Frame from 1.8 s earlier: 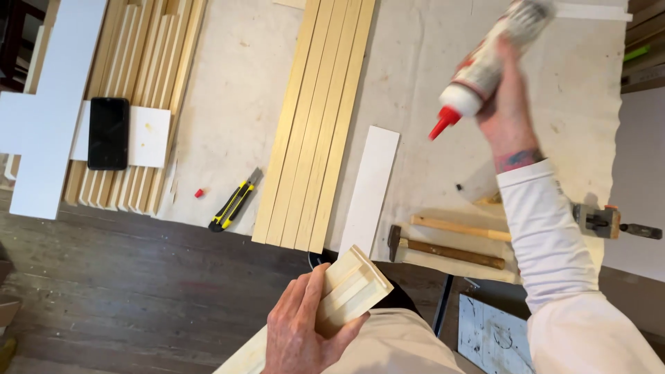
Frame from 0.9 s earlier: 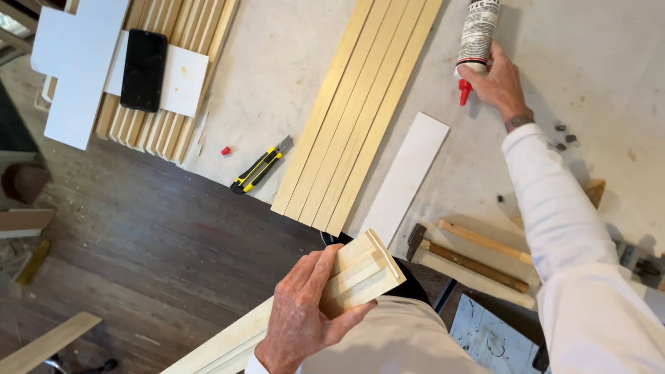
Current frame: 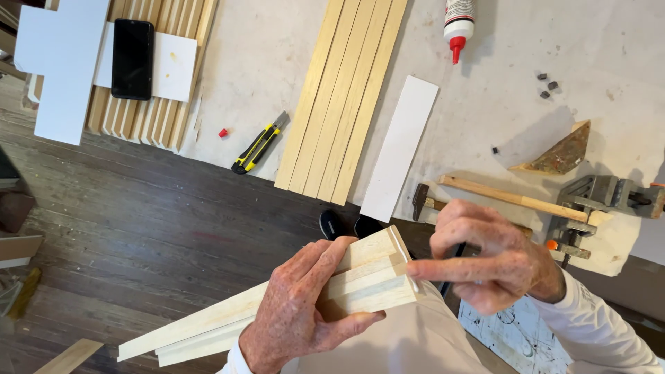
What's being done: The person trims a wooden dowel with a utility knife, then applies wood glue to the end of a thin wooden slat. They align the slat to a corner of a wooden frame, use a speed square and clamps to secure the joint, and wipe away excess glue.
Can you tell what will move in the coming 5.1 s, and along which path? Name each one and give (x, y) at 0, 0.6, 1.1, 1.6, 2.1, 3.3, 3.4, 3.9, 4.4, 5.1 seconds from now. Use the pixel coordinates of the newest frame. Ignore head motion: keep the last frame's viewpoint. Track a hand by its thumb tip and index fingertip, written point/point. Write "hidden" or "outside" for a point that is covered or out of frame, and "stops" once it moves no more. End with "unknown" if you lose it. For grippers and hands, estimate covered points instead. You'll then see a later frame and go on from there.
bundle of long pale wooden slats: (265, 310) (253, 324) (251, 327) (255, 324) (260, 322) (257, 318) stops
left hand: (381, 314)/(354, 240) (375, 327)/(347, 250) (378, 329)/(351, 253) (383, 326)/(353, 249) (387, 324)/(358, 246) (385, 323)/(355, 243) (386, 321)/(355, 244) (386, 316)/(355, 241) stops
right hand: (457, 264)/(413, 267) (458, 270)/(396, 236) (460, 277)/(392, 236) (466, 262)/(404, 220) (485, 283)/(409, 236) (493, 287)/(407, 252) (512, 290)/(421, 263) (511, 295)/(429, 274) (524, 335)/(417, 255) (508, 307)/(417, 258)

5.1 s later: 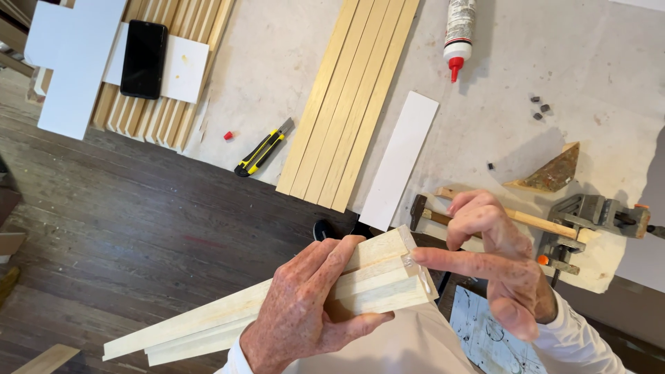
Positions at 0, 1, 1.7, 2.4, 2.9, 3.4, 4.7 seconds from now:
right hand: (511, 302)/(423, 259) (476, 297)/(405, 254) (485, 297)/(409, 244) (480, 271)/(408, 213) (484, 266)/(403, 213) (520, 283)/(425, 248) (563, 345)/(435, 289)

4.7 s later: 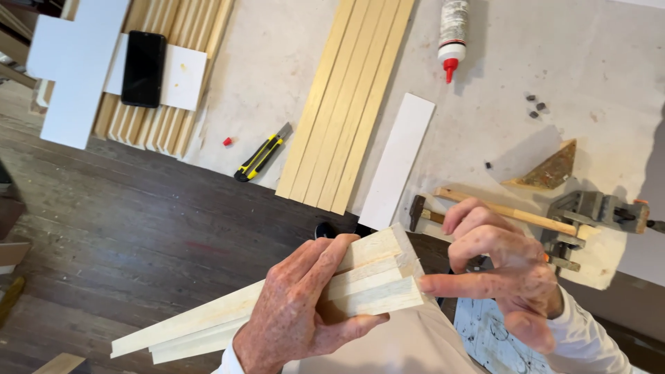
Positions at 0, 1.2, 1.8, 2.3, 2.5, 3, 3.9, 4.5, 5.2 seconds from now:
bundle of long pale wooden slats: (262, 309) (259, 307) (256, 305) (254, 305) (255, 306) (254, 307) (252, 306) (250, 306) (246, 311)
left hand: (387, 313)/(354, 239) (379, 309)/(347, 237) (379, 307)/(347, 235) (378, 305)/(345, 234) (377, 304)/(347, 234) (378, 308)/(345, 234) (374, 305)/(342, 232) (372, 296)/(338, 226) (374, 290)/(337, 223)
right hand: (547, 339)/(427, 288) (560, 348)/(441, 306) (508, 301)/(413, 261) (512, 293)/(412, 256) (508, 291)/(415, 257) (499, 306)/(398, 268) (506, 303)/(407, 252) (532, 329)/(423, 262) (470, 302)/(390, 250)

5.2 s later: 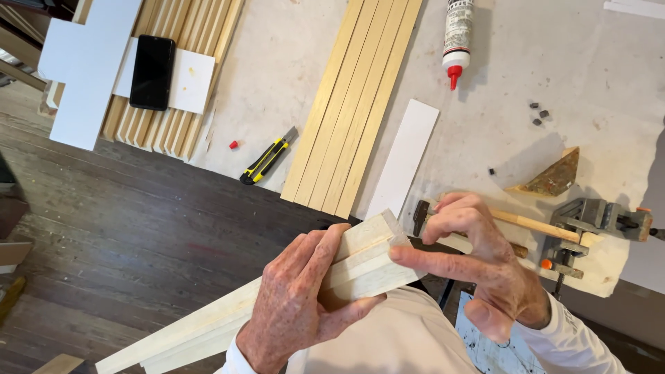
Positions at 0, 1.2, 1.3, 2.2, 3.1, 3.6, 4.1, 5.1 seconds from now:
left hand: (382, 293)/(346, 227) (383, 302)/(348, 234) (385, 304)/(350, 234) (386, 307)/(352, 238) (384, 308)/(349, 235) (375, 303)/(340, 229) (380, 303)/(344, 232) (382, 304)/(345, 234)
right hand: (480, 307)/(399, 254) (526, 316)/(412, 243) (506, 299)/(410, 242) (500, 286)/(409, 226) (500, 310)/(412, 260) (517, 335)/(420, 270) (523, 302)/(429, 253) (492, 321)/(402, 267)

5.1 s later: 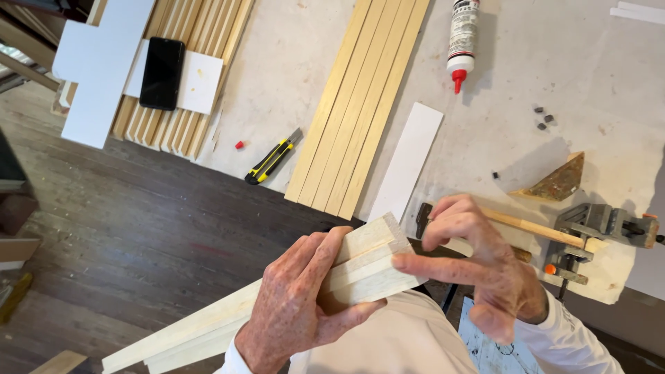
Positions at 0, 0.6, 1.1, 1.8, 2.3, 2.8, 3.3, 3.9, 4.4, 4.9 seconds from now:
bundle of long pale wooden slats: (258, 313) (259, 311) (260, 309) (259, 311) (258, 309) (255, 306) (254, 301) (309, 264) (331, 288) (409, 330)
left hand: (382, 300)/(346, 230) (382, 301)/(348, 230) (380, 299)/(348, 228) (375, 300)/(342, 226) (373, 301)/(341, 228) (371, 298)/(338, 224) (371, 291)/(338, 221) (322, 296)/(304, 227) (346, 316)/(332, 258) (416, 353)/(406, 293)
right hand: (489, 315)/(401, 263) (520, 323)/(407, 257) (533, 300)/(440, 251) (501, 273)/(432, 226) (433, 271)/(400, 218) (474, 219)/(425, 192) (446, 227)/(383, 212) (473, 276)/(464, 264) (458, 262)/(453, 263) (492, 307)/(479, 295)

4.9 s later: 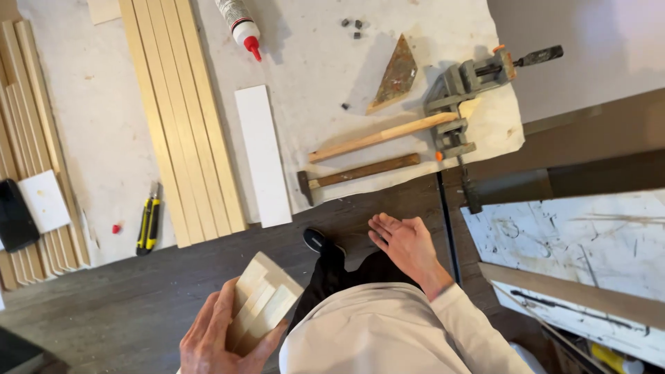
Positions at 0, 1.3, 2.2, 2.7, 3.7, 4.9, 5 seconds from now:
bundle of long pale wooden slats: (258, 310) outside (261, 208) (396, 81) outside outside outside
shorter pale wooden slats: hidden hidden hidden hidden (363, 121) (417, 77) (417, 77)
left hand: (281, 323)/(235, 280) (502, 305)/(474, 254) (487, 250)/(484, 251) (502, 236)/(524, 221) (393, 125)/(403, 111) outside outside
right hand: (401, 221)/(382, 219) (592, 214)/(589, 255) (433, 274)/(381, 196) (481, 163)/(449, 60) outside outside outside

